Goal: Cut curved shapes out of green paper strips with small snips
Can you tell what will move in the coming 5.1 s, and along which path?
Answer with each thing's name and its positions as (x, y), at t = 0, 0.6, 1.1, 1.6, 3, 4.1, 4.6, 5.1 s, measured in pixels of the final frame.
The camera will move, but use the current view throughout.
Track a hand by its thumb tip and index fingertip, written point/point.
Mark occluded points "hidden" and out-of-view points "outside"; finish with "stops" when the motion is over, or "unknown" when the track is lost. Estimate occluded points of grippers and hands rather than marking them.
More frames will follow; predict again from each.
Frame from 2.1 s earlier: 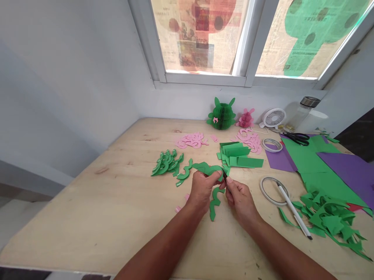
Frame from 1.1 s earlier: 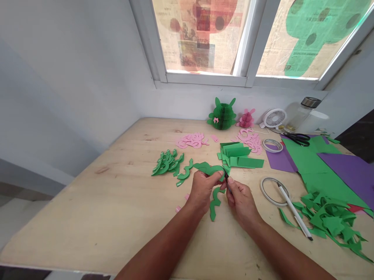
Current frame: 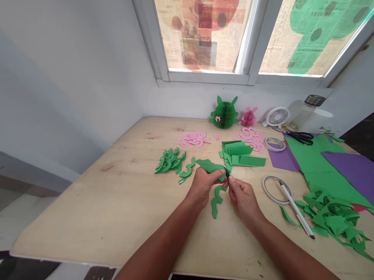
small black snips: (228, 178) (228, 179) (228, 179) (228, 179) (229, 179) (228, 179) (227, 179) (238, 175)
right hand: (229, 176)/(224, 190) (229, 177)/(225, 191) (230, 177)/(224, 191) (229, 177)/(224, 191) (230, 176)/(224, 190) (228, 178)/(224, 192) (229, 177)/(224, 193) (230, 178)/(230, 185)

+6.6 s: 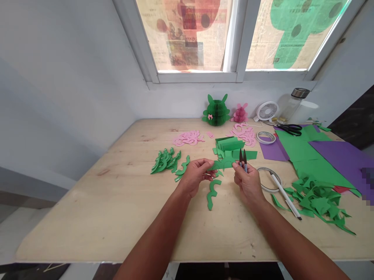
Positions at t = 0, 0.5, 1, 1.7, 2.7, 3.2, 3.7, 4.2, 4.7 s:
wavy green paper strip: (222, 164) (221, 165) (219, 167) (216, 168) (219, 168) (220, 163) (218, 162) (212, 160) (206, 157)
small black snips: (244, 162) (240, 163) (236, 165) (230, 169) (233, 165) (240, 163) (238, 163) (235, 165) (225, 173)
left hand: (217, 162)/(215, 167) (219, 166)/(215, 170) (221, 168)/(217, 172) (218, 170)/(213, 175) (223, 173)/(215, 176) (220, 165)/(213, 165) (222, 165)/(218, 167) (218, 162)/(217, 166) (212, 158)/(210, 162)
right hand: (233, 162)/(236, 166) (229, 164)/(233, 167) (225, 166)/(229, 170) (223, 171)/(224, 173) (225, 167)/(227, 170) (229, 165)/(232, 168) (228, 165)/(232, 169) (233, 161)/(228, 170) (226, 167)/(219, 177)

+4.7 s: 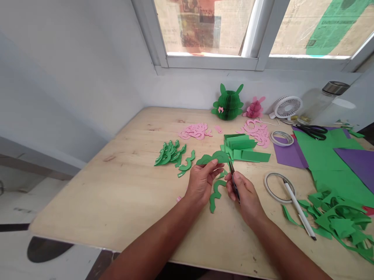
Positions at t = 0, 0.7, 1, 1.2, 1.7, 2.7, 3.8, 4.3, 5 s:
small black snips: (233, 178) (231, 185) (231, 186) (230, 186) (230, 186) (231, 185) (231, 184) stops
left hand: (220, 160)/(217, 164) (224, 163)/(222, 168) (223, 163)/(222, 169) (223, 164)/(222, 169) (223, 164)/(222, 168) (224, 164)/(222, 168) (223, 164)/(221, 168) (222, 163)/(220, 167) (225, 166)/(223, 171)
right hand: (235, 171)/(225, 181) (229, 173)/(223, 180) (229, 173)/(223, 181) (229, 172)/(223, 182) (229, 172)/(223, 181) (229, 172)/(224, 182) (229, 172)/(225, 182) stops

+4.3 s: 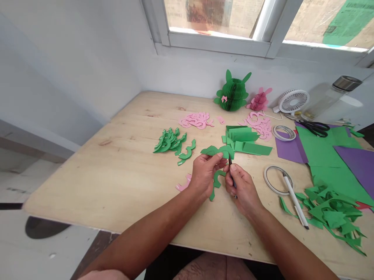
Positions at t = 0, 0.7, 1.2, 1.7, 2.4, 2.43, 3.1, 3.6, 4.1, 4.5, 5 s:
left hand: (226, 153)/(222, 157) (228, 157)/(226, 162) (227, 157)/(225, 162) (227, 159)/(225, 163) (224, 160)/(225, 162) (224, 160)/(224, 162) (224, 160)/(224, 163) (225, 160)/(224, 161) (222, 161)/(222, 161) (223, 161)/(223, 164) (223, 165)/(223, 169)
right hand: (230, 164)/(225, 173) (229, 164)/(224, 174) (229, 164)/(225, 174) (229, 165)/(224, 175) (228, 166)/(223, 176) (228, 166)/(223, 176) (228, 167)/(223, 176) (227, 167)/(222, 178) stops

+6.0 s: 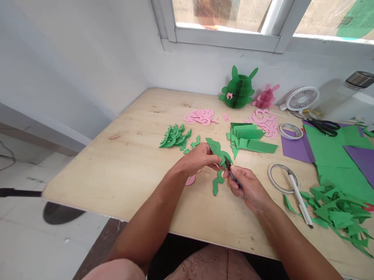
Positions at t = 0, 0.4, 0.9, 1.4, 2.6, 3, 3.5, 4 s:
left hand: (224, 163)/(227, 165) (224, 164)/(227, 167) (223, 164)/(226, 167) (222, 165)/(226, 167) (231, 157)/(231, 158) (229, 160)/(231, 160) stops

